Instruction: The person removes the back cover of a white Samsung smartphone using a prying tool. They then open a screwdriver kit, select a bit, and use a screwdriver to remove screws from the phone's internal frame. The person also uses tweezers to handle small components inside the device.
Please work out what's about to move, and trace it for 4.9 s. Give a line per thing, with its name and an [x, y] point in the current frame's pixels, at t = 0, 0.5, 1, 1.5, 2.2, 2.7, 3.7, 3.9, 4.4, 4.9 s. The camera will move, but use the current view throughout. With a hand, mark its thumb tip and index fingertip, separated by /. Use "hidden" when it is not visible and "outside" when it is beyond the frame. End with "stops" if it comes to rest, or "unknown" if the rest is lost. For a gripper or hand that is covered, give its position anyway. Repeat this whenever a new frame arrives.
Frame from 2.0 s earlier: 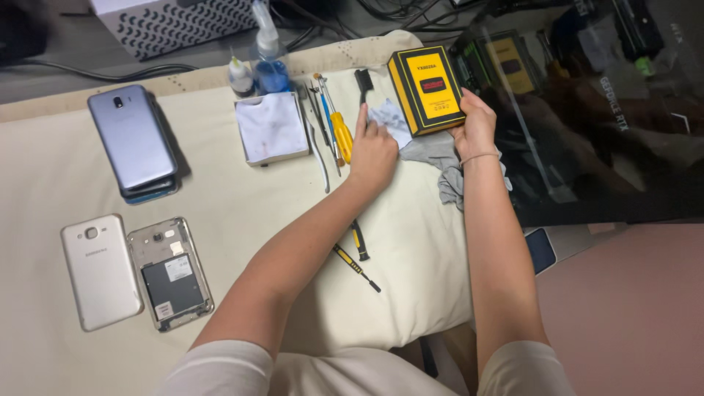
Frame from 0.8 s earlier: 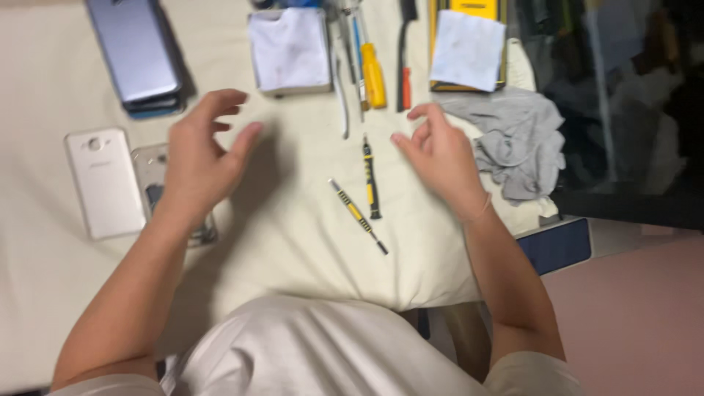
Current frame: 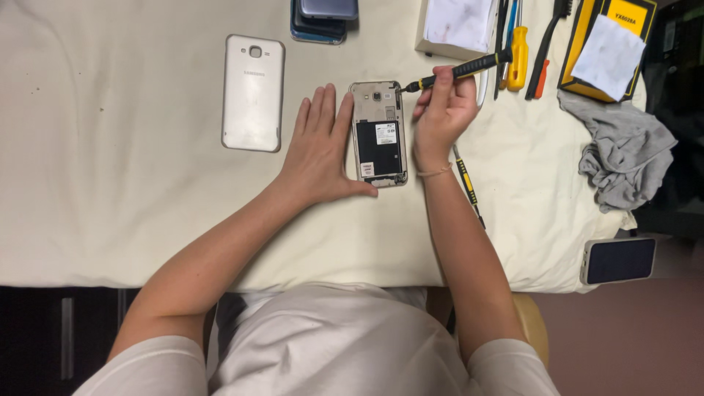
opened smartphone with exposed internal frame: [378, 133] [363, 150] stops
black and yellow precision screwdriver: [460, 70] [437, 98] [435, 97] [422, 91] [412, 88] [416, 84] [413, 89] stops
left hand: [381, 195]/[348, 96] [358, 215]/[346, 113] [357, 215]/[348, 113] [417, 97]/[433, 79] [416, 99]/[407, 86] [345, 190]/[348, 100] [342, 192]/[349, 100] [341, 193]/[350, 101] [343, 194]/[350, 103] [399, 113]/[411, 62]
right hand: [450, 72]/[437, 71] [433, 96]/[424, 100] [421, 96]/[418, 101] [407, 110]/[415, 119] [398, 100]/[401, 95] [400, 101]/[432, 62] [406, 100]/[425, 77] [406, 100]/[425, 80] [408, 86]/[428, 76] [400, 88]/[412, 70]

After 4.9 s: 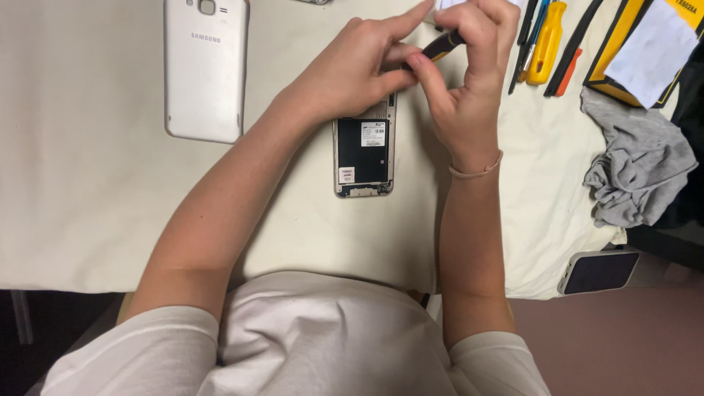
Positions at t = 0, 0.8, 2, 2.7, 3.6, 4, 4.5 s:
left hand: [413, 76]/[439, 1] [414, 68]/[450, 17] [430, 74]/[422, 61] [420, 67]/[459, 45] [425, 65]/[454, 37] [421, 66]/[453, 39] [425, 75]/[440, 45]
right hand: [419, 46]/[440, 22] [435, 45]/[458, 13] [432, 50]/[453, 56] [450, 47]/[455, 57] [456, 46]/[467, 43] [460, 52]/[457, 42] [425, 59]/[448, 46]

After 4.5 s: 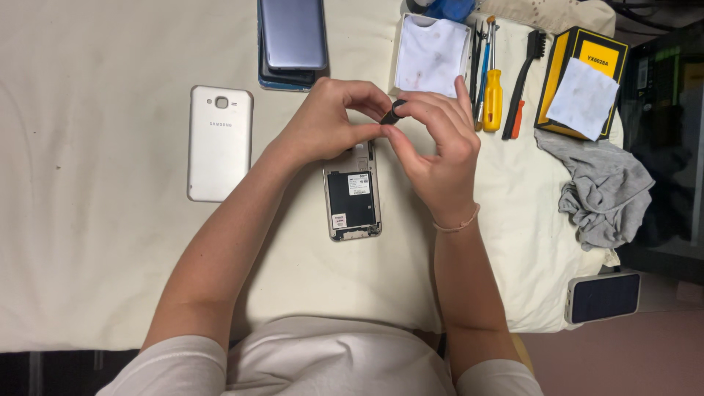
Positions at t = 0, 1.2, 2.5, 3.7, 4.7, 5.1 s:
left hand: [389, 134]/[396, 111] [387, 128]/[408, 110] [377, 126]/[396, 113] [386, 132]/[413, 98] [379, 136]/[398, 113] [387, 141]/[388, 120]
right hand: [383, 122]/[396, 111] [398, 113]/[403, 110] [397, 119]/[409, 98] [396, 116]/[403, 109] [394, 122]/[392, 100] [378, 122]/[384, 99]

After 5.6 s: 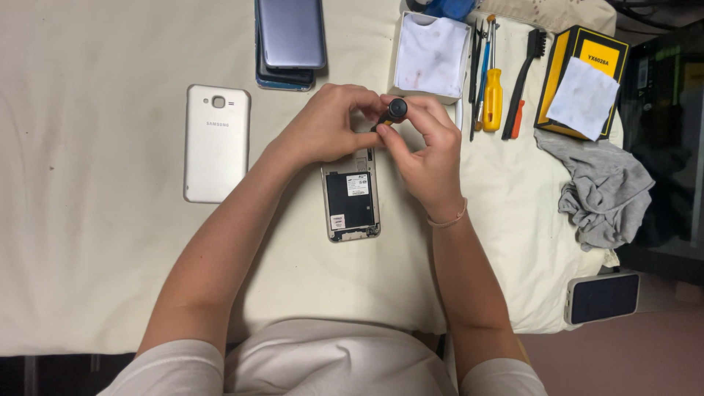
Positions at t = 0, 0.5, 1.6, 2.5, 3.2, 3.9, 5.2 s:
left hand: [386, 141]/[391, 123] [383, 136]/[393, 116] [381, 138]/[393, 117] [379, 135]/[390, 119] [386, 139]/[403, 103] [391, 140]/[393, 113] [389, 141]/[402, 113]
right hand: [382, 123]/[383, 99] [391, 119]/[402, 89] [386, 121]/[390, 103] [392, 120]/[396, 99] [392, 117]/[395, 89] [383, 120]/[390, 102] [392, 118]/[400, 94]

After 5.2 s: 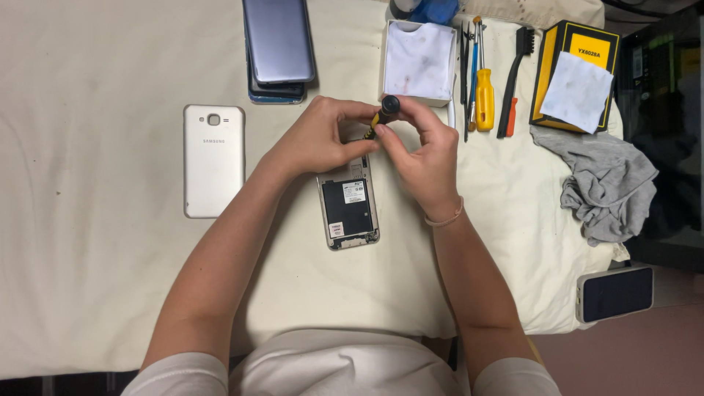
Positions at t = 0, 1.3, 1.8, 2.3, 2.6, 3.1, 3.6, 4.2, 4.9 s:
black and yellow precision screwdriver: [380, 118] [383, 125] [382, 130] [382, 120] [388, 118] [407, 168] [457, 158] stops
black tweezers: [466, 93] [466, 93] [466, 93] [466, 93] [466, 93] [466, 93] [466, 93] [467, 103] [477, 147]
left hand: [380, 147]/[391, 119] [372, 144]/[377, 130] [373, 146]/[375, 135] [364, 146]/[370, 130] [339, 143]/[351, 137] [347, 157]/[361, 139] [345, 172]/[340, 139] [337, 179]/[333, 144] [350, 201]/[339, 140]
right hand: [381, 125]/[387, 101] [370, 131]/[376, 109] [365, 132]/[370, 113] [375, 127]/[375, 107] [392, 126]/[384, 102] [401, 162]/[410, 171] [467, 82]/[469, 79] [478, 125]/[478, 125] [444, 178]/[462, 155]

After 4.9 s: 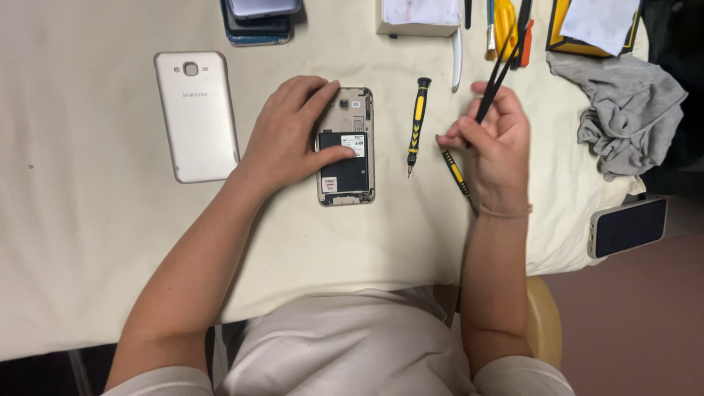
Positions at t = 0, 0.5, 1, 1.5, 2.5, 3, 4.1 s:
black tweezers: [497, 75] [436, 74] [397, 94] [387, 100] [383, 101] [383, 101] [355, 38]
right hand: [456, 119]/[475, 90] [451, 79]/[406, 107] [409, 103]/[397, 83] [413, 106]/[389, 96] [413, 106]/[390, 99] [414, 110]/[389, 101] [381, 56]/[360, 34]

